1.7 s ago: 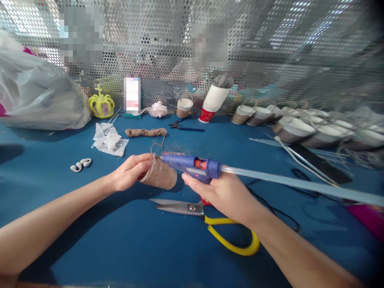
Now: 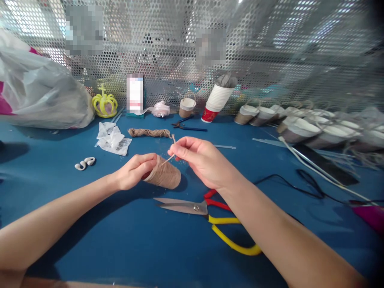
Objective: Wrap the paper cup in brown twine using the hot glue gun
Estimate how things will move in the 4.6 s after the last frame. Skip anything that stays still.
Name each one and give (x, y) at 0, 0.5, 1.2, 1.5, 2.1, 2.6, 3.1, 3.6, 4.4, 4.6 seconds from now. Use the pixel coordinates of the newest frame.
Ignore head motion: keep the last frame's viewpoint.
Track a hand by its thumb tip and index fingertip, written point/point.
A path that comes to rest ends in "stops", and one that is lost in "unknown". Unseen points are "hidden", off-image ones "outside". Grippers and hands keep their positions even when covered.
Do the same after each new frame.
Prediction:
right hand: (169, 147)/(174, 151) (171, 153)/(179, 156) (173, 153)/(182, 155) (170, 144)/(178, 148) (163, 141)/(171, 147) (156, 145)/(165, 149) (152, 148)/(160, 153) (158, 168)/(157, 159) (171, 185)/(167, 159) (172, 181)/(174, 154)

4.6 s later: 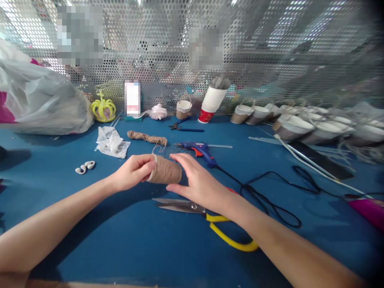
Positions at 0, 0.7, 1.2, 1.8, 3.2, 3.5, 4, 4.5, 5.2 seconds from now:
blue hot glue gun: (200, 150) (200, 146) (208, 157) (201, 179) (200, 179) (201, 178) (199, 181) (201, 174) (200, 172)
left hand: (156, 163)/(148, 174) (157, 166)/(145, 176) (154, 161)/(145, 172) (156, 159)/(156, 169) (164, 181)/(159, 175) (163, 181)/(159, 175) (159, 183)/(162, 173) (158, 185)/(161, 171) (158, 186)/(160, 171)
right hand: (170, 181)/(171, 155) (204, 154)/(204, 150) (198, 169)/(197, 174) (189, 187)/(195, 188) (190, 188)/(200, 194) (191, 188)/(200, 194) (190, 186)/(200, 192) (191, 183)/(197, 187) (192, 181)/(199, 188)

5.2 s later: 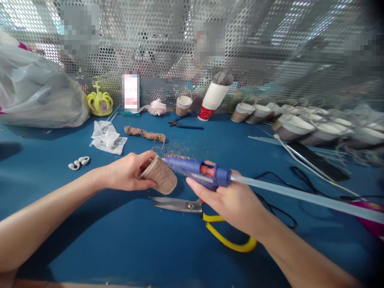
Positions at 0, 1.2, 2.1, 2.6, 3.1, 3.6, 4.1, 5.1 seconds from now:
blue hot glue gun: (200, 172) (185, 191) (196, 181) (187, 190) (188, 189) (192, 185) (199, 170) (196, 146)
left hand: (154, 185)/(157, 169) (155, 184)/(156, 169) (155, 184)/(158, 168) (156, 184)/(156, 169) (156, 185)/(157, 169) (155, 184)/(156, 168) (155, 185)/(156, 169) (157, 189)/(157, 178)
right hand: (190, 180)/(198, 188) (183, 195)/(194, 203) (188, 185)/(198, 190) (184, 193)/(197, 203) (185, 193)/(199, 202) (184, 190)/(198, 198) (190, 178)/(196, 189) (191, 144)/(196, 154)

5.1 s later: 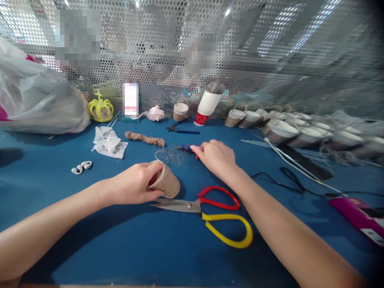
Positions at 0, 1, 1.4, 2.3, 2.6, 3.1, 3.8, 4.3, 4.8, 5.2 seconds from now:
twine-wrapped paper cup: (164, 181) (157, 174) (155, 174) (158, 178) (159, 180) (162, 182) (165, 176) (167, 158) (157, 163) (159, 164)
blue hot glue gun: (193, 150) hidden hidden hidden (204, 152) stops
left hand: (159, 190)/(158, 180) (159, 176)/(157, 175) (157, 172)/(158, 171) (155, 178)/(156, 178) (156, 182)/(153, 182) (158, 186)/(149, 187) (158, 183)/(156, 185) (161, 165)/(158, 145) (165, 173)/(164, 156) (164, 175)/(162, 155)
right hand: (189, 147)/(193, 157) (175, 137)/(175, 145) (175, 137)/(177, 147) (171, 142)/(173, 152) (169, 145)/(171, 155) (164, 150)/(167, 158) (167, 142)/(163, 159) (164, 159)/(165, 151) (167, 158)/(164, 158) (160, 167)/(162, 156)

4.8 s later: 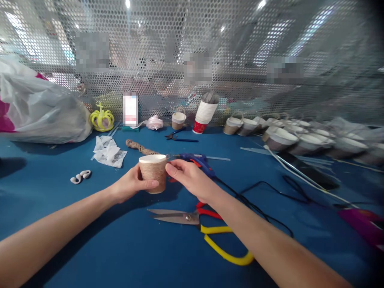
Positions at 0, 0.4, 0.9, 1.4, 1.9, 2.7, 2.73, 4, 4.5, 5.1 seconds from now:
blue hot glue gun: (198, 162) (198, 162) (198, 162) (197, 160) (204, 158) (192, 181) (194, 180) (195, 166) (190, 182) (191, 181)
left hand: (161, 183)/(161, 165) (159, 185)/(159, 164) (152, 177)/(152, 174) (151, 178)/(150, 179) (151, 176)/(147, 178) (151, 176)/(149, 178) (150, 176)/(150, 178) (151, 174)/(150, 175) (153, 176)/(152, 179) (150, 179)/(156, 159)
right hand: (162, 168)/(161, 167) (156, 177)/(159, 165) (156, 179)/(159, 166) (199, 168)/(208, 167) (193, 164)/(196, 171) (184, 189)/(189, 194) (184, 189)/(190, 195) (184, 173)/(182, 175) (179, 191)/(183, 193) (182, 190)/(188, 196)

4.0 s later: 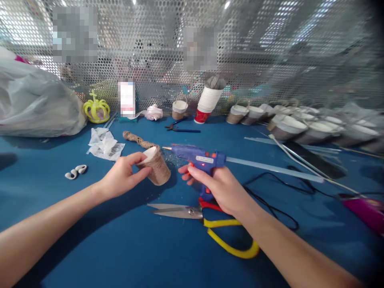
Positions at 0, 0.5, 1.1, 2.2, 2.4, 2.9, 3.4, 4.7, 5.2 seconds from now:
blue hot glue gun: (200, 160) (194, 177) (196, 176) (198, 177) (199, 171) (200, 170) (199, 172) (188, 189) (198, 177)
left hand: (150, 169)/(149, 169) (152, 171)/(151, 173) (150, 173)/(155, 152) (149, 176)/(158, 152) stops
right hand: (187, 167)/(184, 169) (182, 187)/(186, 188) (185, 185)/(191, 191) (189, 182)/(188, 186) (188, 182)/(194, 193) (188, 181)/(195, 192) (188, 180)/(192, 188) (181, 191)/(189, 201) (187, 185)/(187, 184)

